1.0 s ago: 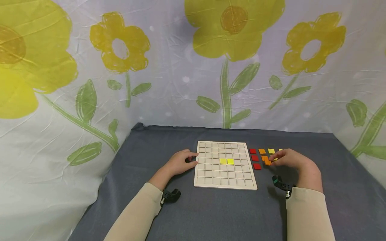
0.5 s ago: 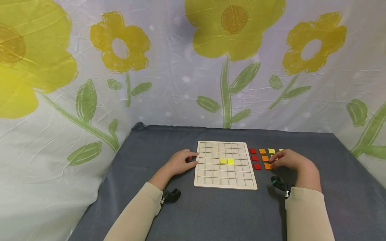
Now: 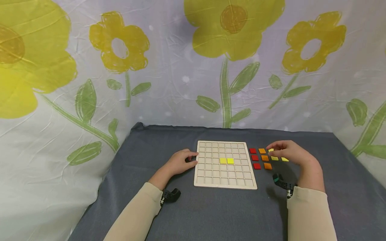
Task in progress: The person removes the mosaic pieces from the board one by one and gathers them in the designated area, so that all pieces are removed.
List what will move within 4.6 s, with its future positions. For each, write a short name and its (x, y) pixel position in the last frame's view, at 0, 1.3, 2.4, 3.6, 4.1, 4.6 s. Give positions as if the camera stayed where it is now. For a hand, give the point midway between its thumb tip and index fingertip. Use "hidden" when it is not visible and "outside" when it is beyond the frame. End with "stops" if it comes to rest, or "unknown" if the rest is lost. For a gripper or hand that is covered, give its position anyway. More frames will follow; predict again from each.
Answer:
yellow square mosaic tile: (223, 161) (223, 161) (223, 160) (231, 147) (243, 141) (255, 143)
right hand: (261, 151) (227, 152) (219, 161) (228, 147) (241, 142) (251, 143)

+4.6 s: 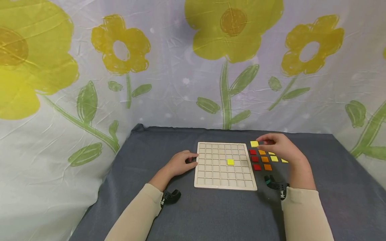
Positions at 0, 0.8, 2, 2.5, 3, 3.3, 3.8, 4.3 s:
yellow square mosaic tile: (255, 144) (271, 151) (278, 167) stops
right hand: (251, 144) (267, 150) (274, 162) (272, 147) (253, 142) (242, 145) (230, 155) (227, 161)

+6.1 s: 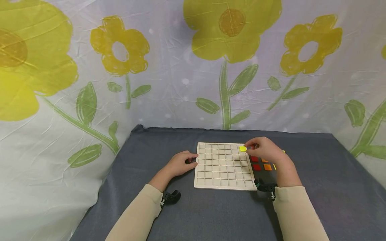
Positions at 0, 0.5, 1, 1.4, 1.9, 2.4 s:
yellow square mosaic tile: (243, 149) (255, 145) (270, 145) (280, 152) (289, 162) (288, 167)
right hand: (240, 148) (251, 145) (265, 146) (275, 152) (285, 161) (284, 166)

